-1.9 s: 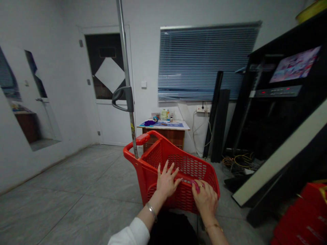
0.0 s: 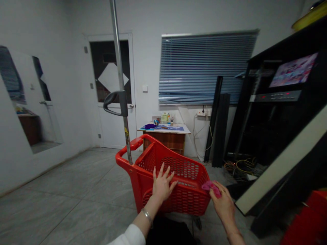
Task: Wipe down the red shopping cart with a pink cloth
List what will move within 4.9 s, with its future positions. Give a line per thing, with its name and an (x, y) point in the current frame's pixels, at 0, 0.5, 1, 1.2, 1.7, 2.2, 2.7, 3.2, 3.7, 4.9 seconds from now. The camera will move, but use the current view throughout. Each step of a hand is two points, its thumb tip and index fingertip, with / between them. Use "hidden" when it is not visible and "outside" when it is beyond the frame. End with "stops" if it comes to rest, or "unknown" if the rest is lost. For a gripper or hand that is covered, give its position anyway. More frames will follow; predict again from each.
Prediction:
pink cloth: (211, 188) (205, 186) (205, 185) (201, 185) (197, 186) (194, 186) (192, 186) (200, 188) (200, 186) (172, 179)
left hand: (177, 181)/(176, 172) (177, 181)/(175, 173) (175, 180)/(175, 173) (176, 180)/(175, 173) (175, 181)/(174, 173) (175, 180)/(174, 173) (174, 179)/(174, 173) (173, 179)/(174, 173) (161, 172)/(162, 166) (162, 172)/(163, 166)
right hand: (212, 188)/(213, 182) (205, 190)/(201, 181) (202, 184)/(204, 179) (198, 186)/(199, 176) (198, 189)/(193, 178) (192, 187)/(191, 181) (188, 184)/(189, 179) (198, 187)/(196, 182) (198, 186)/(199, 180) (171, 179)/(171, 174)

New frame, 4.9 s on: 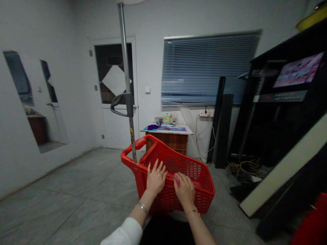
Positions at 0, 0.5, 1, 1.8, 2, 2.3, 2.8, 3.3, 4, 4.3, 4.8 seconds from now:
pink cloth: (177, 179) (204, 185) (175, 178) (187, 179) (176, 177) (193, 179) (186, 177) (190, 178) (192, 178) (178, 177) (202, 182)
right hand: (176, 179)/(175, 173) (202, 184)/(202, 180) (175, 178)/(174, 172) (186, 178)/(185, 174) (176, 177)/(174, 172) (193, 179)/(191, 175) (185, 177)/(184, 173) (190, 178)/(188, 174) (190, 178)/(190, 175) (177, 177)/(175, 172) (201, 181)/(200, 177)

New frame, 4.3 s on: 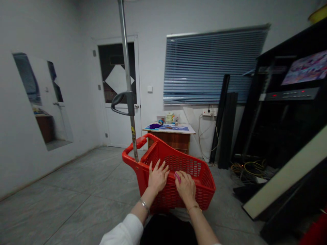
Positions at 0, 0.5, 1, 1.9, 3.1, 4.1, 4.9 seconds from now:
pink cloth: (178, 177) (204, 182) (179, 176) (177, 176) (193, 177) (196, 182) (197, 180)
right hand: (177, 177)/(176, 171) (202, 181)/(202, 178) (179, 176)/(179, 170) (178, 176)/(177, 171) (192, 177)/(192, 173) (198, 179)/(196, 175) (195, 179)/(194, 176)

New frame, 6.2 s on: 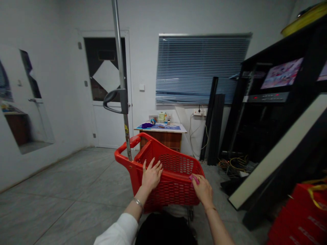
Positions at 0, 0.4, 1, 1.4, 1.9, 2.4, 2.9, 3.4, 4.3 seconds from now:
pink cloth: (195, 179) (170, 174) (170, 174) (185, 176) (175, 176) (170, 174) (189, 177) (173, 176) (173, 175)
right hand: (193, 177)/(192, 175) (169, 173)/(168, 168) (171, 174)/(170, 169) (185, 177)/(184, 172) (176, 177)/(174, 170) (170, 175)/(170, 169) (189, 177)/(188, 173) (174, 177)/(172, 170) (174, 176)/(172, 170)

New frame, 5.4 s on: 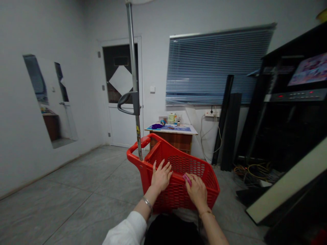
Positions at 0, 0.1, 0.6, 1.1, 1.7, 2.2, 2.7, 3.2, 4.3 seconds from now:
pink cloth: (187, 179) (192, 180) (192, 179) (197, 181) (181, 177) (199, 182) (182, 177) (196, 181) (193, 180)
right hand: (188, 180)/(186, 173) (193, 181)/(191, 175) (191, 179)/(191, 175) (199, 181)/(197, 177) (182, 177)/(181, 172) (198, 182)/(197, 177) (183, 179)/(181, 172) (196, 181)/(194, 176) (191, 178)/(191, 174)

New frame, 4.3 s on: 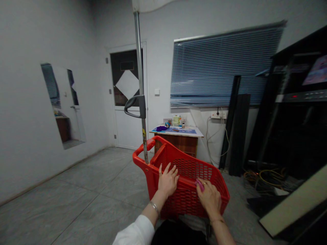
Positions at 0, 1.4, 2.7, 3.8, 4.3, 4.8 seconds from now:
pink cloth: (200, 184) (203, 185) (214, 188) (200, 185) (209, 188) (188, 182)
right hand: (198, 183)/(198, 178) (201, 184)/(201, 179) (213, 187)/(212, 182) (199, 185)/(197, 179) (209, 187)/(206, 182) (188, 182)/(187, 176)

